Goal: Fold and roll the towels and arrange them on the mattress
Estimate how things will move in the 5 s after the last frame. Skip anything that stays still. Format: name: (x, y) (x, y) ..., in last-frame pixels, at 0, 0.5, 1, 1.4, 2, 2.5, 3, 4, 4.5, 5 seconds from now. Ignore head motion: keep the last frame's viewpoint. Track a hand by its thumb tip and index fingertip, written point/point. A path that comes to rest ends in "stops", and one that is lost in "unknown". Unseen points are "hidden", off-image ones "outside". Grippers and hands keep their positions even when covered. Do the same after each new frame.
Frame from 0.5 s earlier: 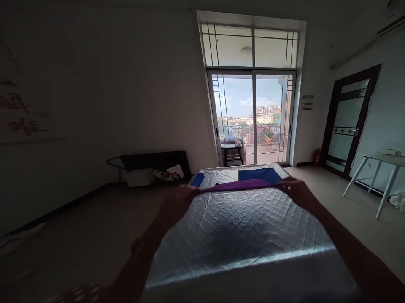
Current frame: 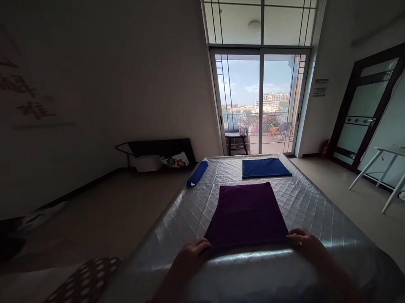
purple towel: (247, 215) (244, 216) (244, 216) (244, 216) (244, 215) (247, 215) (259, 213) (270, 236) (272, 162) (264, 158)
left hand: (207, 247)/(211, 249) (274, 229)/(275, 220) (285, 243)/(294, 231) (233, 196)/(229, 190) (287, 245)/(284, 243) (294, 247)/(289, 244) (282, 242)/(282, 245) (192, 201)/(188, 202) (239, 130)/(235, 134) (243, 163)/(243, 164)
right hand: (289, 239)/(284, 239) (263, 197)/(261, 191) (263, 190)/(264, 184) (263, 189)/(265, 183) (267, 183)/(266, 182) (271, 180)/(269, 179) (297, 187)/(296, 187) unknown

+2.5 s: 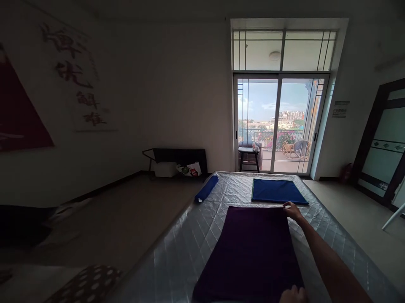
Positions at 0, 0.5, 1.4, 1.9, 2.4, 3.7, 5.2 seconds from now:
purple towel: (253, 250) (268, 255) outside (288, 192) (277, 180) (277, 189) (277, 189)
blue towel with white tag: (207, 188) (207, 188) (207, 188) (207, 188) (207, 188) (219, 199) (259, 263)
left hand: outside outside (194, 241)/(190, 237) (254, 151)/(249, 154) (254, 184)/(254, 185) (213, 207)/(216, 198) (153, 202)/(156, 197)
right hand: (284, 208)/(281, 206) (318, 225)/(316, 224) unknown

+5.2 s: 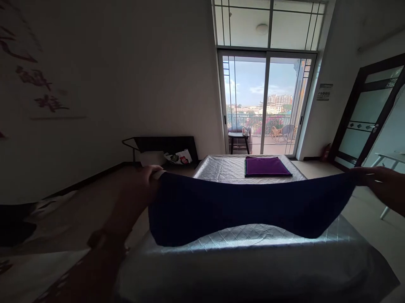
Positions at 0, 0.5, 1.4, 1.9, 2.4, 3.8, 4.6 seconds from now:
blue towel with white tag: (253, 206) (248, 168) (247, 210) stops
left hand: (161, 171)/(161, 169) (173, 154)/(172, 153) (173, 245)/(180, 239) (196, 191)/(195, 193) (195, 188)/(196, 189) (210, 195)/(204, 189) (217, 195)/(216, 189)

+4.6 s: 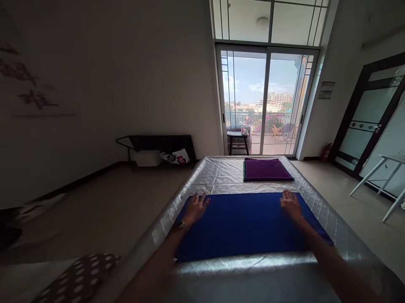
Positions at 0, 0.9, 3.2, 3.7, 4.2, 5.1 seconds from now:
blue towel with white tag: (249, 223) (249, 223) hidden (215, 219) (207, 230) (216, 212)
left hand: (213, 203)/(212, 195) (184, 234)/(185, 224) unknown
right hand: (271, 204)/(274, 196) (297, 222)/(299, 213) unknown

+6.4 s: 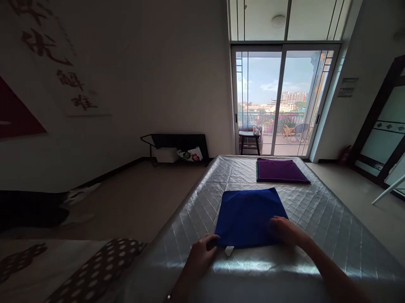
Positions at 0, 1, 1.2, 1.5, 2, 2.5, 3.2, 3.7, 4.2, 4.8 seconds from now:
blue towel with white tag: (251, 217) (266, 232) (273, 256) (266, 188) (260, 212) (260, 221) stops
left hand: (217, 245)/(221, 239) (206, 201)/(206, 197) (215, 182)/(213, 181) (229, 158)/(228, 158) (227, 225)/(227, 226) (220, 242)/(222, 243) (257, 224)/(253, 211) (236, 228)/(228, 216) (275, 204)/(275, 196) (243, 196)/(236, 191)
right hand: (270, 225)/(267, 222) (333, 216)/(324, 208) (336, 193)/(327, 188) (313, 160)/(308, 164) (300, 236)/(290, 235) (306, 250)/(296, 251) (280, 224)/(284, 212) (276, 200)/(277, 193) stops

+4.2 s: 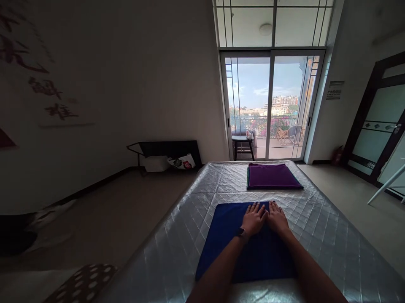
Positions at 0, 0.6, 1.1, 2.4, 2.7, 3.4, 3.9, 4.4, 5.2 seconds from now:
blue towel with white tag: (246, 239) (246, 239) (246, 239) (246, 239) (246, 239) (246, 239) (246, 239) (246, 241) (246, 264)
left hand: (267, 214)/(267, 204) (233, 207)/(226, 201) (250, 213)/(244, 205) (254, 228)/(249, 217) (229, 230)/(221, 219) (262, 239)/(256, 224) (214, 253)/(214, 239) (204, 279)/(209, 278) (181, 260)/(192, 245)
right hand: (268, 211)/(270, 202) (266, 209)/(270, 201) (266, 209)/(270, 201) (269, 221)/(273, 210) (270, 223)/(274, 212) (272, 239)/(276, 224) (272, 239)/(275, 224) (295, 271)/(288, 274) (320, 257)/(307, 243)

